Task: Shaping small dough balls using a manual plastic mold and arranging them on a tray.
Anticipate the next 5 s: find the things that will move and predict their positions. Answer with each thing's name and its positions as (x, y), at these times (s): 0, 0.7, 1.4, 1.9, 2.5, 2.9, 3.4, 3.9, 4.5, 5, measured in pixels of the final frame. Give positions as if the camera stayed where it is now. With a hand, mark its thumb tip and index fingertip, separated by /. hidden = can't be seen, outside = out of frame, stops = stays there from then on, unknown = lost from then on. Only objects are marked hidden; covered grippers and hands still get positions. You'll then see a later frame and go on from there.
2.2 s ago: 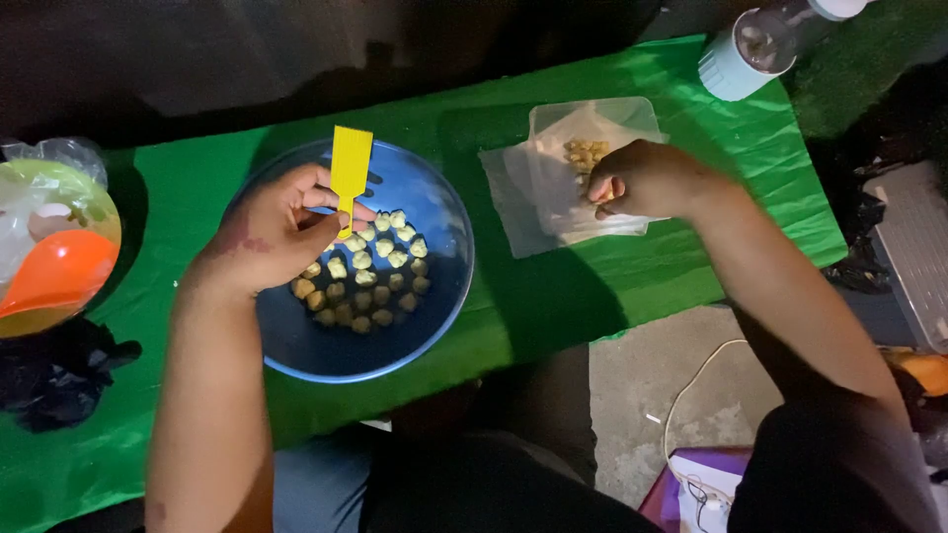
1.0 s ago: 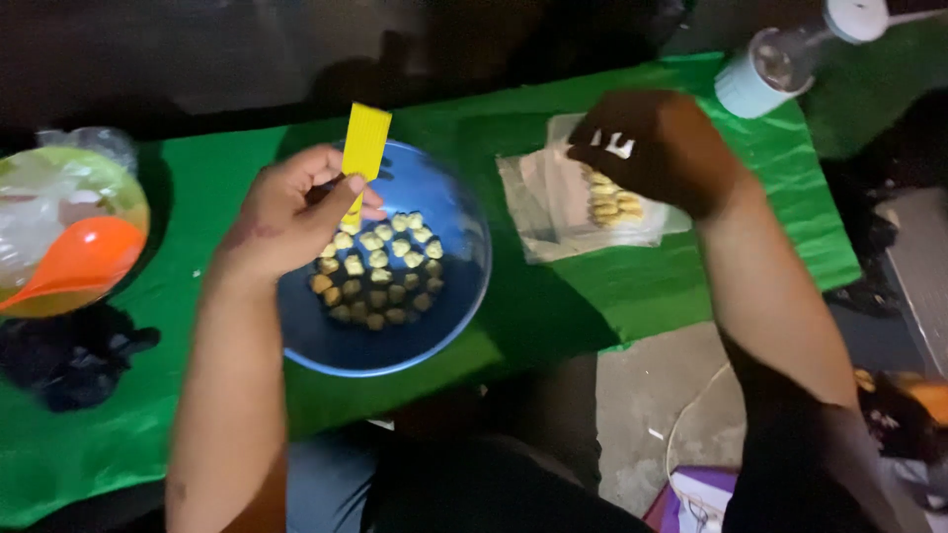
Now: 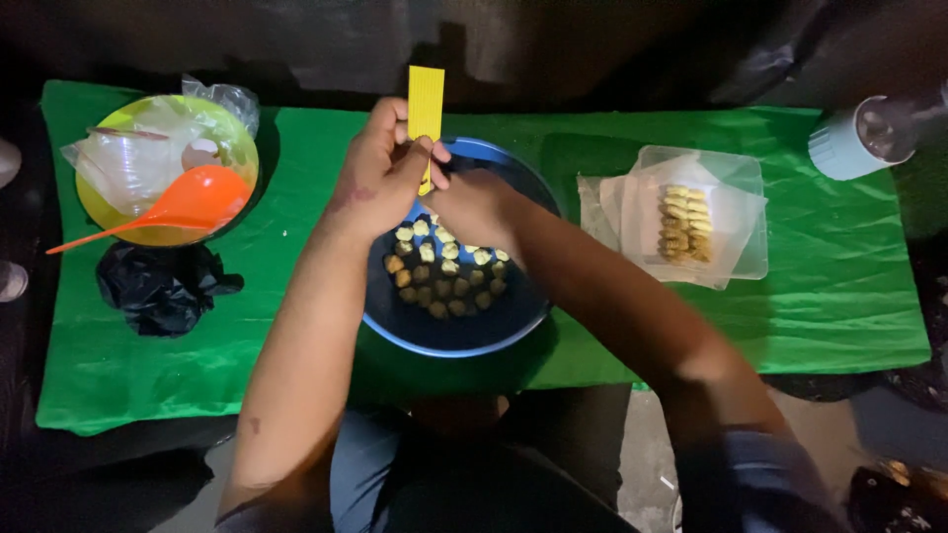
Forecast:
yellow plastic paddle mold: (425, 110) (415, 111) (447, 184) (442, 145) (448, 164) (436, 171) (444, 182) (427, 167) (427, 169) (436, 168)
small pale dough piece: hidden (454, 187) (461, 165) (447, 155) (455, 167) (457, 173) (454, 169) (447, 161) (449, 159) (451, 167)
left hand: (430, 139)/(430, 124) (412, 131)/(429, 123) (442, 177)/(455, 164) (455, 157)/(450, 170) (453, 168)/(456, 178) (457, 182)/(455, 182) (446, 164)/(453, 180) (449, 170)/(446, 177) (450, 178)/(447, 174) (454, 165)/(446, 194)
right hand: (440, 212)/(439, 216) (446, 193)/(426, 175) (447, 181)/(454, 156) (459, 156)/(453, 132) (457, 162)/(452, 145) (465, 157)/(459, 152) (460, 160)/(454, 149) (458, 168)/(449, 142) (459, 168)/(451, 134) (459, 166)/(452, 146)

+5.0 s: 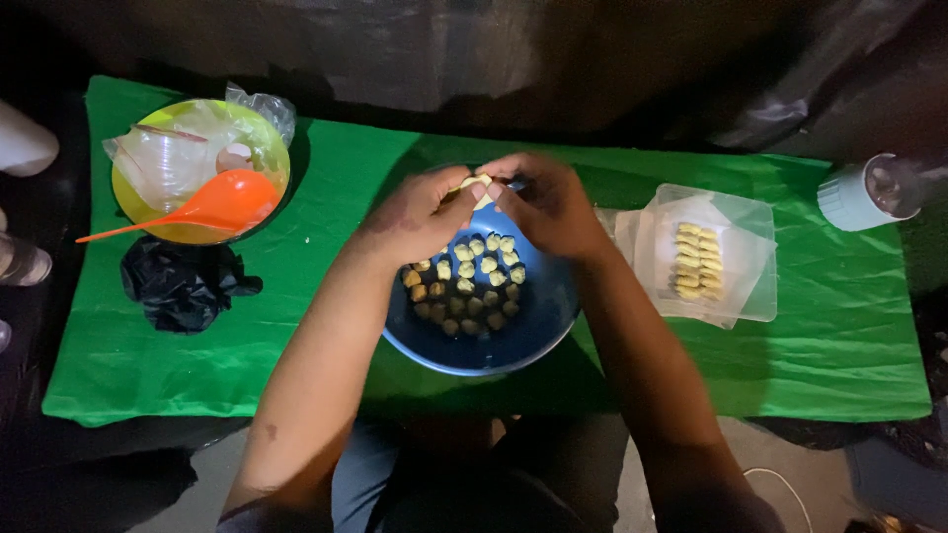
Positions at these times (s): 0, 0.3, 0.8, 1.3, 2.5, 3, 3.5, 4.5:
yellow plastic paddle mold: (464, 187) (472, 196) (478, 208) (469, 197) (453, 191) (457, 191) (455, 185) (479, 199)
left hand: (482, 185)/(471, 212) (488, 201)/(478, 226) (483, 191)/(472, 222) (483, 202)/(472, 228) (485, 199)/(467, 216) (480, 200)/(464, 221) (473, 191)/(461, 214) (481, 205)/(474, 229)

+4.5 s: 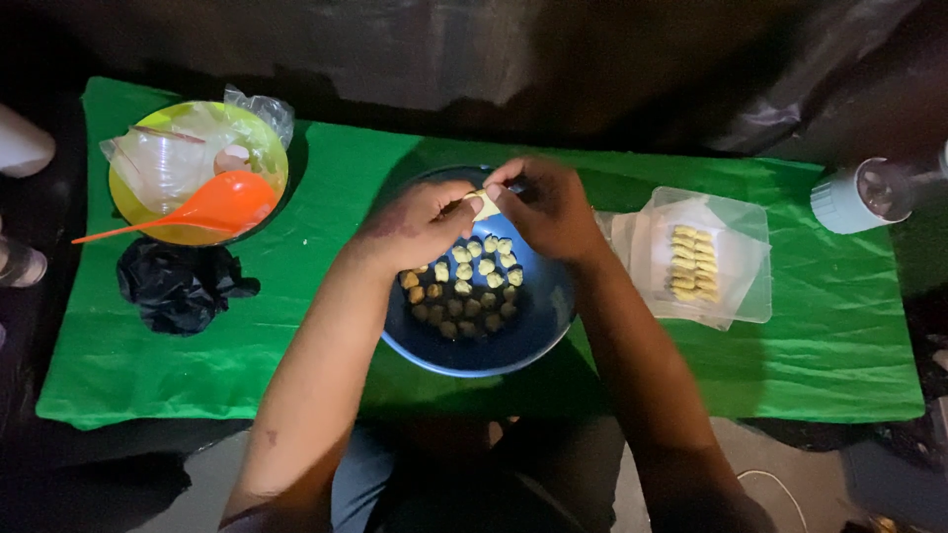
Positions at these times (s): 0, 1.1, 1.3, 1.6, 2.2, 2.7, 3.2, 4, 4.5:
left hand: (478, 208)/(472, 231) (476, 205)/(467, 232) (477, 204)/(472, 234) (470, 192)/(465, 232) (473, 195)/(465, 224) (472, 196)/(468, 229) (471, 189)/(465, 223) (474, 191)/(457, 225) (476, 200)/(463, 230)

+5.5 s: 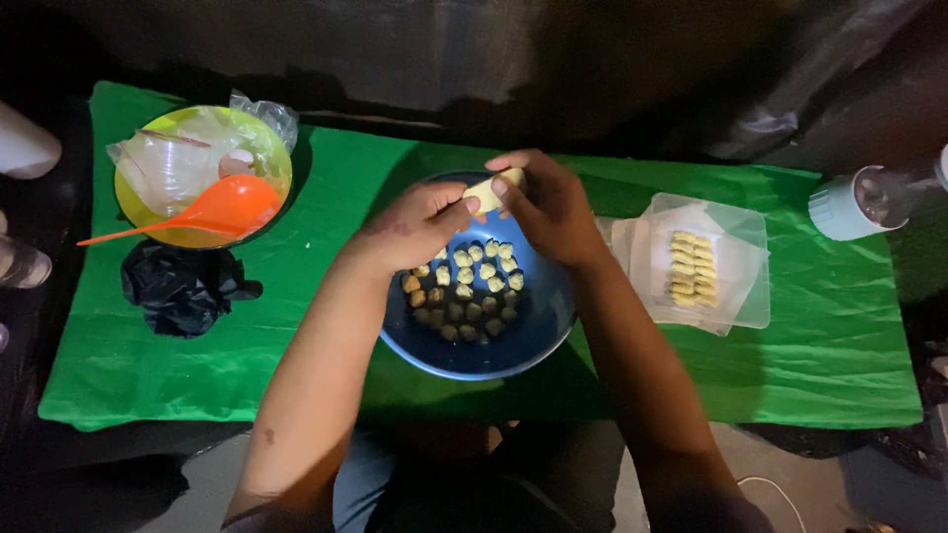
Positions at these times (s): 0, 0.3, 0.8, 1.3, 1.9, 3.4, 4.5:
right hand: (496, 182)/(489, 164) (496, 181)/(489, 164) (496, 186)/(492, 153) (500, 185)/(492, 147) (497, 191)/(493, 143) (484, 198)/(481, 183) (491, 195)/(486, 157)

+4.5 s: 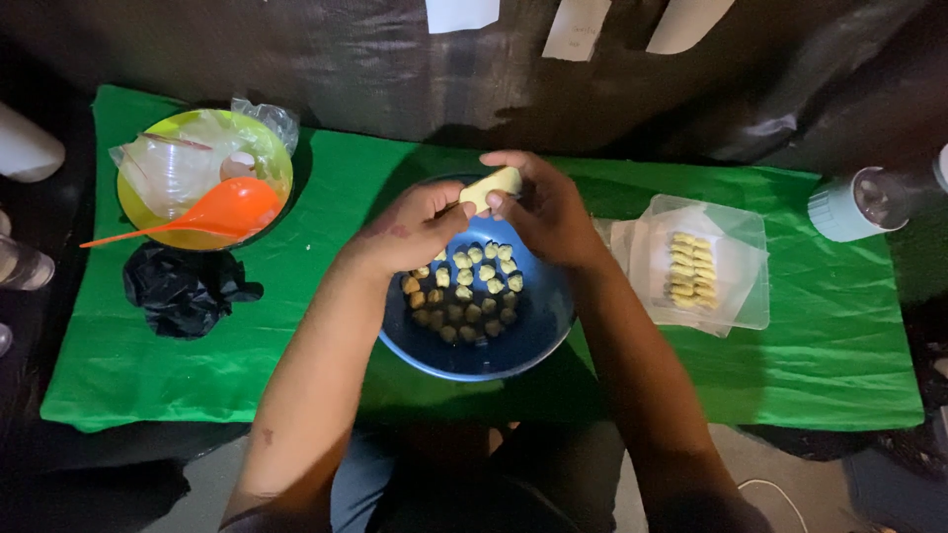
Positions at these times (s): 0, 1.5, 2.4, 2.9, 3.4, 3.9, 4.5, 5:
left hand: (475, 208)/(461, 237) (478, 189)/(457, 227) (481, 208)/(470, 236) (476, 206)/(455, 227) (475, 205)/(450, 231) (477, 201)/(454, 224) (472, 211)/(488, 214) (474, 235)/(484, 205)
right hand: (491, 197)/(486, 159) (480, 208)/(476, 171) (503, 188)/(491, 159) (489, 193)/(487, 165) (488, 198)/(484, 168) (519, 173)/(503, 147) (553, 155)/(516, 140) (464, 228)/(483, 160)

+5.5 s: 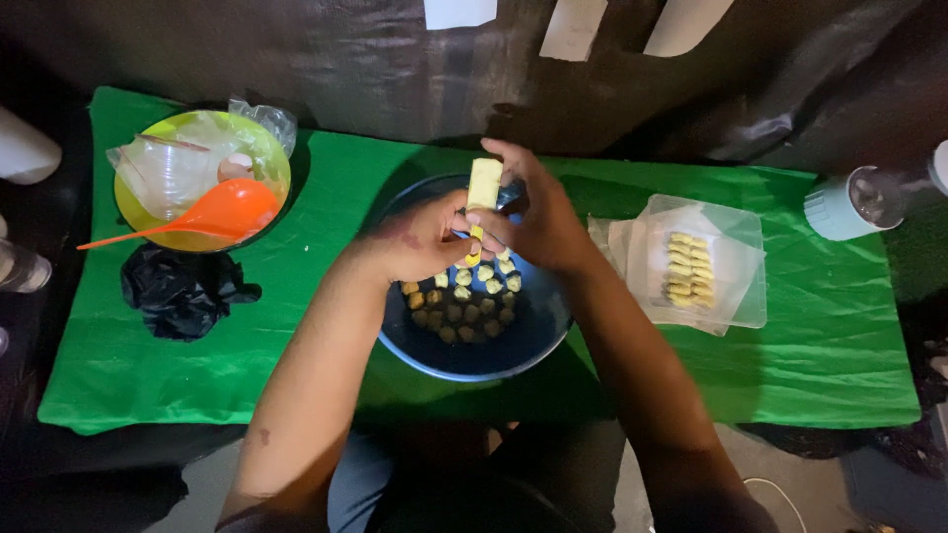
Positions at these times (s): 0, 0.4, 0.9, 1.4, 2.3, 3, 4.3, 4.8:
yellow plastic paddle mold: (481, 195) (476, 197) (485, 205) (486, 206) (489, 204) (509, 204) stops
small pale dough piece: (484, 184) (478, 174) (494, 176) (494, 178) (546, 142) (723, 282) (694, 295) (694, 298)
right hand: (467, 222)/(482, 147) (475, 206)/(491, 144) (485, 191)/(493, 146) (489, 192)/(497, 164) (548, 142)/(549, 132) (715, 290)/(707, 276) (681, 302)/(673, 294) (688, 305)/(677, 299)

